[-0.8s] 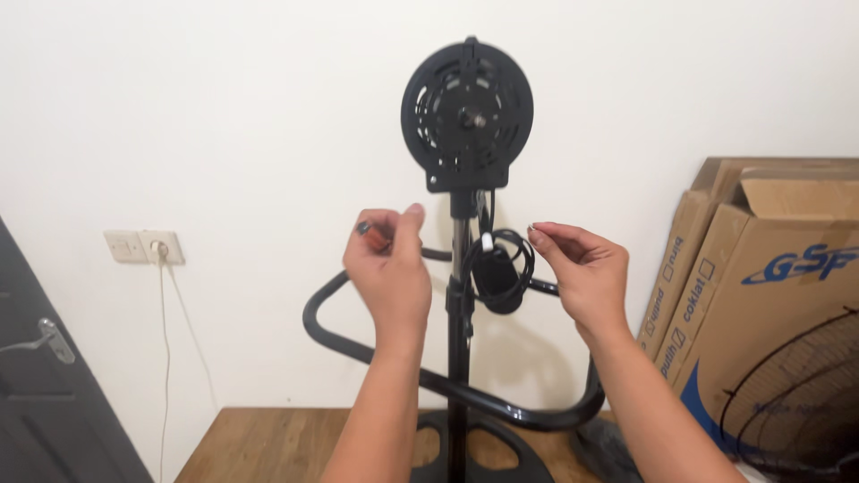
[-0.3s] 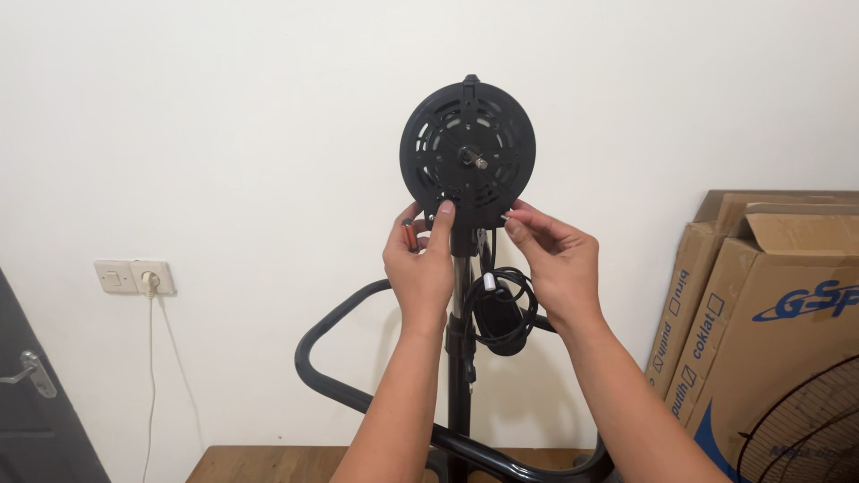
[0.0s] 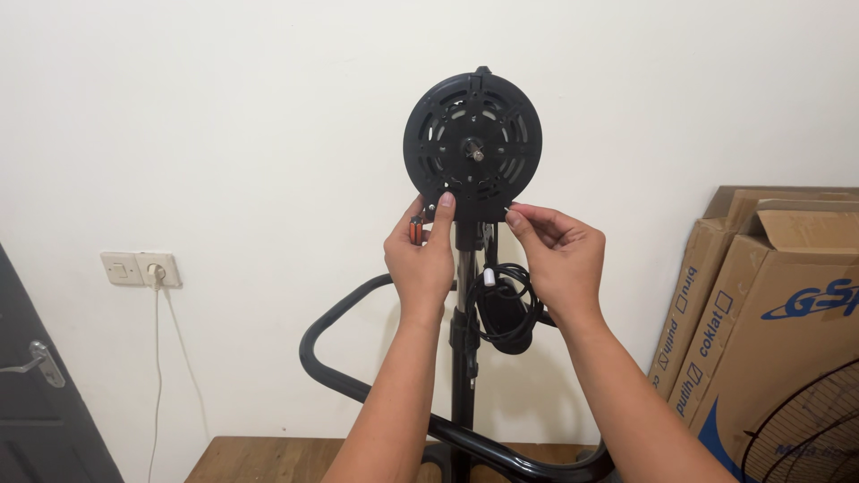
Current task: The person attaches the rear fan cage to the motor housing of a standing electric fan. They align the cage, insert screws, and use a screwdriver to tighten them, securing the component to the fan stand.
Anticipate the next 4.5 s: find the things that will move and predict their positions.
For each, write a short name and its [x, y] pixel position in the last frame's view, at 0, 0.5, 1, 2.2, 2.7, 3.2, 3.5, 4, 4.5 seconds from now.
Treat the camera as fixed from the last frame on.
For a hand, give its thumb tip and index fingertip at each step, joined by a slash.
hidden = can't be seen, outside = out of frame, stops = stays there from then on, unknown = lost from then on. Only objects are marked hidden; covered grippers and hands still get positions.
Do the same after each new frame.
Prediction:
orange-handled screwdriver: [416, 231] [415, 229] [347, 288] hidden hidden [414, 206] [414, 207] hidden hidden
left hand: [450, 199]/[432, 198] [450, 198]/[429, 193] [371, 252]/[391, 263] [488, 218]/[469, 187] [487, 218]/[467, 188] [489, 217]/[458, 182] [489, 218]/[457, 182] [489, 216]/[451, 178] [484, 220]/[446, 177]
right hand: [512, 217]/[511, 209] [506, 215]/[510, 212] [509, 218]/[518, 201] [501, 223]/[511, 201] [503, 219]/[503, 209] [500, 214]/[506, 210] [501, 216]/[511, 206] [498, 212]/[517, 187] [501, 212]/[499, 201]

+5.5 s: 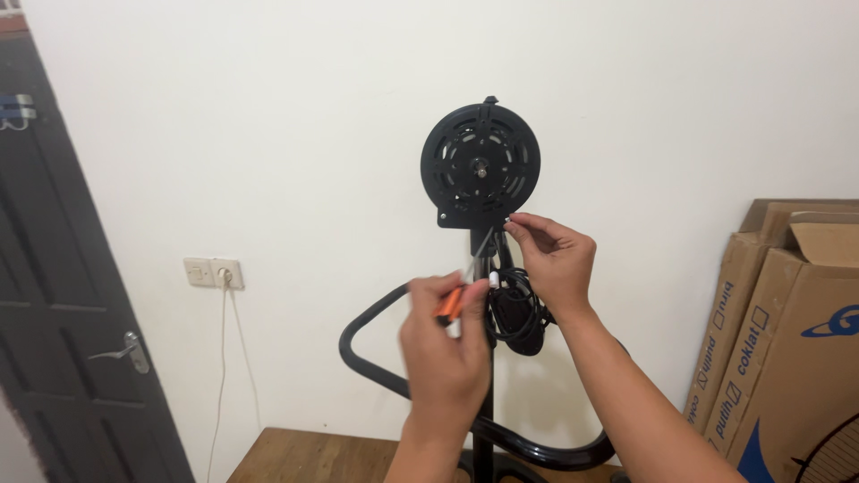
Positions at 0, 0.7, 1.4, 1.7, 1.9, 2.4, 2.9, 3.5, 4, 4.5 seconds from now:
orange-handled screwdriver: [458, 293] [506, 287] [511, 283] [522, 279] [539, 276] [520, 280] [544, 259] [546, 267] [535, 283] [526, 295]
left hand: [478, 287]/[461, 284] [530, 275]/[510, 281] [538, 266]/[517, 279] [544, 259]/[532, 280] [554, 265]/[548, 278] [539, 267]/[528, 273] [565, 250]/[541, 261] [549, 272]/[557, 250] [548, 251]/[550, 255] [527, 275]/[541, 279]

